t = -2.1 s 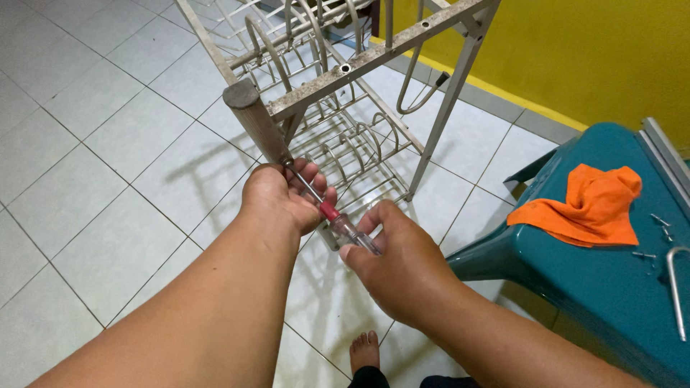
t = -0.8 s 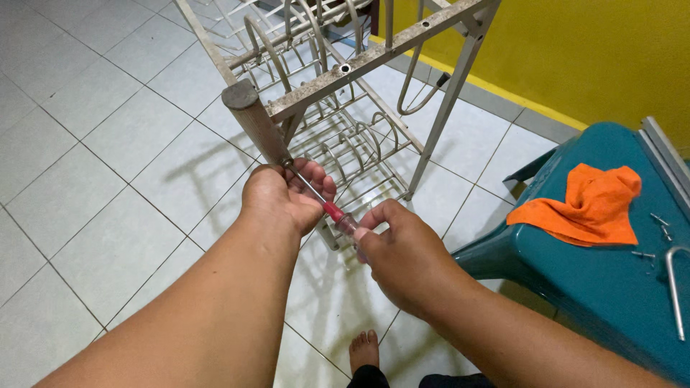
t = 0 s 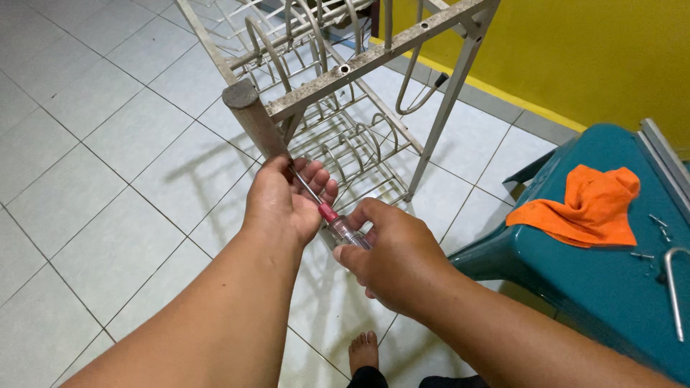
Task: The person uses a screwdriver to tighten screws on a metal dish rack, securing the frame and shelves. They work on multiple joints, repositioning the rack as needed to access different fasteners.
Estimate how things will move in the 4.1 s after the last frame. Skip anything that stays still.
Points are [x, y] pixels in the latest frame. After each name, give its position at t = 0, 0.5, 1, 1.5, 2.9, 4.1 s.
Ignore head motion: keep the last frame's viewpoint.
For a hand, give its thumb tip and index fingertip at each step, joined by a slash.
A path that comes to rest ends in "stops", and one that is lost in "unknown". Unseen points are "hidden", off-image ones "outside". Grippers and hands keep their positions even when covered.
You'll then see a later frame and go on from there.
screwdriver with red and clear handle: [331, 217] [332, 216] [335, 222] [335, 227] [485, 277] [604, 313]
small silver screw: [289, 164] [289, 164] [293, 168] [294, 170] [443, 201] [554, 248]
left hand: [281, 159]/[300, 162] [281, 164]/[296, 164] [283, 167]/[303, 167] [289, 169]/[304, 171] [436, 218]/[448, 223] [531, 261]/[524, 264]
right hand: [331, 251]/[348, 237] [337, 252]/[355, 236] [340, 252]/[352, 238] [346, 253]/[350, 247] [487, 289]/[488, 310] [603, 320]/[597, 338]

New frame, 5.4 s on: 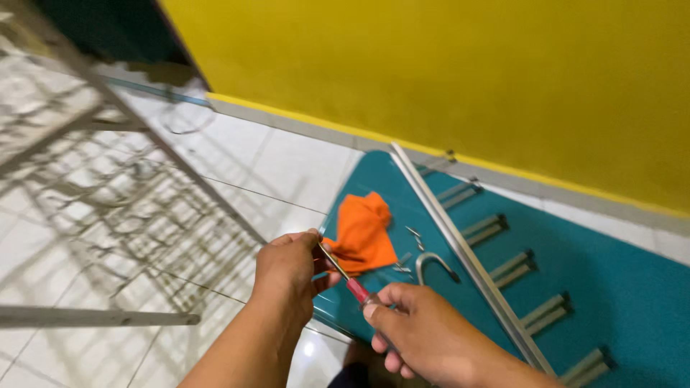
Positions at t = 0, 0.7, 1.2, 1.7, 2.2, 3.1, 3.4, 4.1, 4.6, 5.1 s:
screwdriver with red and clear handle: [361, 294] [159, 316] outside outside outside outside outside outside outside [24, 77]
white metal dish rack: [92, 189] [92, 189] [92, 189] [92, 189] [92, 189] [92, 189] [53, 112] [55, 121] [8, 100] [21, 45]
left hand: [315, 231]/[320, 238] [58, 238]/[89, 248] outside outside outside outside outside outside outside outside
right hand: [364, 306]/[369, 325] [151, 337]/[175, 346] outside outside outside outside outside outside outside [12, 77]/[27, 99]

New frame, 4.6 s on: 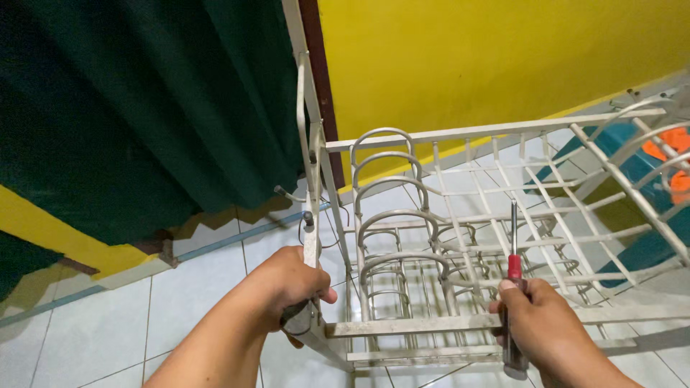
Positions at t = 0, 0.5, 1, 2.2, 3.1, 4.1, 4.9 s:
screwdriver with red and clear handle: [514, 278] [509, 212] [525, 191] outside outside outside outside
white metal dish rack: [474, 248] [448, 202] [453, 200] [483, 212] stops
left hand: [327, 285]/[326, 278] [359, 289]/[351, 280] [418, 298]/[405, 298] [579, 285]/[577, 283] [562, 349]/[556, 313] [586, 371]/[575, 307] [574, 365]/[583, 316]
right hand: [504, 286]/[503, 297] [499, 219]/[501, 232] [519, 200]/[514, 214] outside outside outside outside

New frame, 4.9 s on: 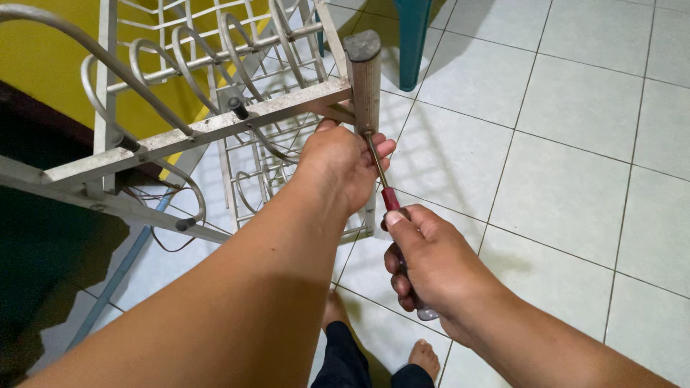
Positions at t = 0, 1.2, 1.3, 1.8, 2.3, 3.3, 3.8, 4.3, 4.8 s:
screwdriver with red and clear handle: [394, 211] [401, 207] [395, 212] [409, 203] [413, 206] [401, 210] [394, 217] [404, 213] [404, 215]
left hand: [362, 151]/[354, 114] [366, 146]/[366, 114] [366, 147]/[365, 114] [366, 149]/[364, 111] [368, 149]/[364, 112] [361, 133]/[363, 128] [359, 176]/[362, 162] [378, 158]/[360, 147] [370, 130]/[348, 134]
right hand: [389, 211]/[384, 237] [392, 222]/[402, 243] [411, 202]/[388, 227] [405, 218]/[425, 243] [402, 222]/[427, 230] [392, 226]/[413, 234] [387, 229]/[401, 239] [402, 225]/[409, 229] [396, 229]/[411, 224]

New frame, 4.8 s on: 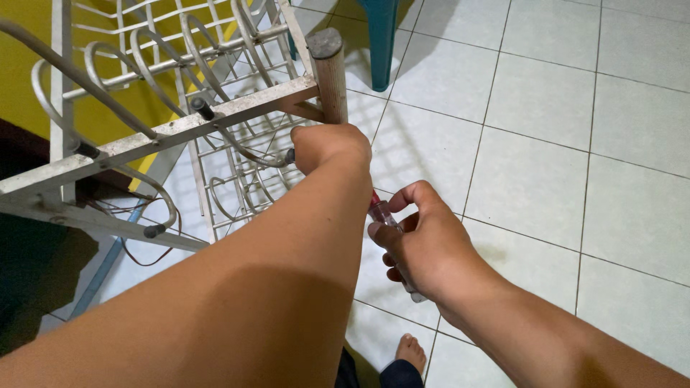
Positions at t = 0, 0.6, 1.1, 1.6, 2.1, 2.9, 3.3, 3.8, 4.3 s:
screwdriver with red and clear handle: [381, 212] [381, 207] [382, 208] [380, 209] [375, 211] [362, 217] [366, 211] stops
left hand: [341, 133]/[320, 138] [352, 126]/[337, 139] [352, 126]/[336, 139] [343, 130]/[324, 133] [341, 130]/[343, 142] [332, 134]/[343, 142] [321, 141]/[341, 137] [320, 133]/[340, 136] [322, 136]/[334, 134]
right hand: [375, 227]/[389, 220] [374, 221]/[392, 223] [374, 226]/[393, 228] [369, 225]/[384, 227] [369, 221]/[380, 227] [368, 224]/[352, 229] [379, 221]/[364, 222] [380, 209]/[365, 216] [380, 211]/[368, 218]

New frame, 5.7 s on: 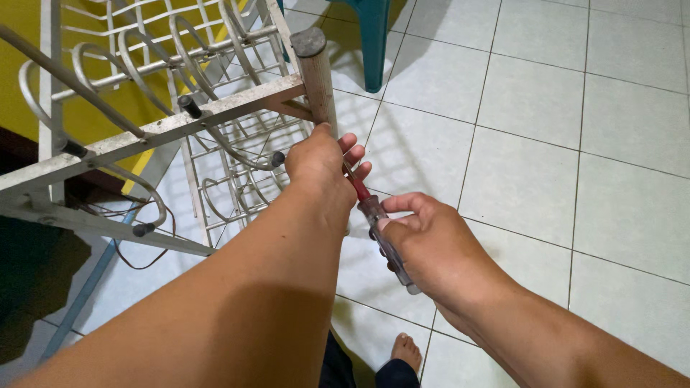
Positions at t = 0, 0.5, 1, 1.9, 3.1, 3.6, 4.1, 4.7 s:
screwdriver with red and clear handle: [370, 206] [372, 200] [374, 200] [366, 204] [366, 207] [385, 222] [383, 231] [339, 208]
small silver screw: [330, 130] [330, 130] [330, 130] [330, 130] [329, 130] [335, 133] [327, 150] hidden
left hand: [324, 126]/[333, 132] [315, 128]/[331, 133] [327, 126]/[338, 134] [315, 126]/[337, 134] [317, 133]/[338, 136] [333, 139]/[346, 135] [325, 141]/[335, 141] [236, 127]/[232, 126]
right hand: [378, 219]/[379, 216] [373, 211]/[378, 222] [375, 223]/[383, 215] [366, 213]/[368, 217] [360, 220]/[364, 227] [382, 237]/[386, 240] [391, 251]/[389, 248] [361, 224]/[347, 222]

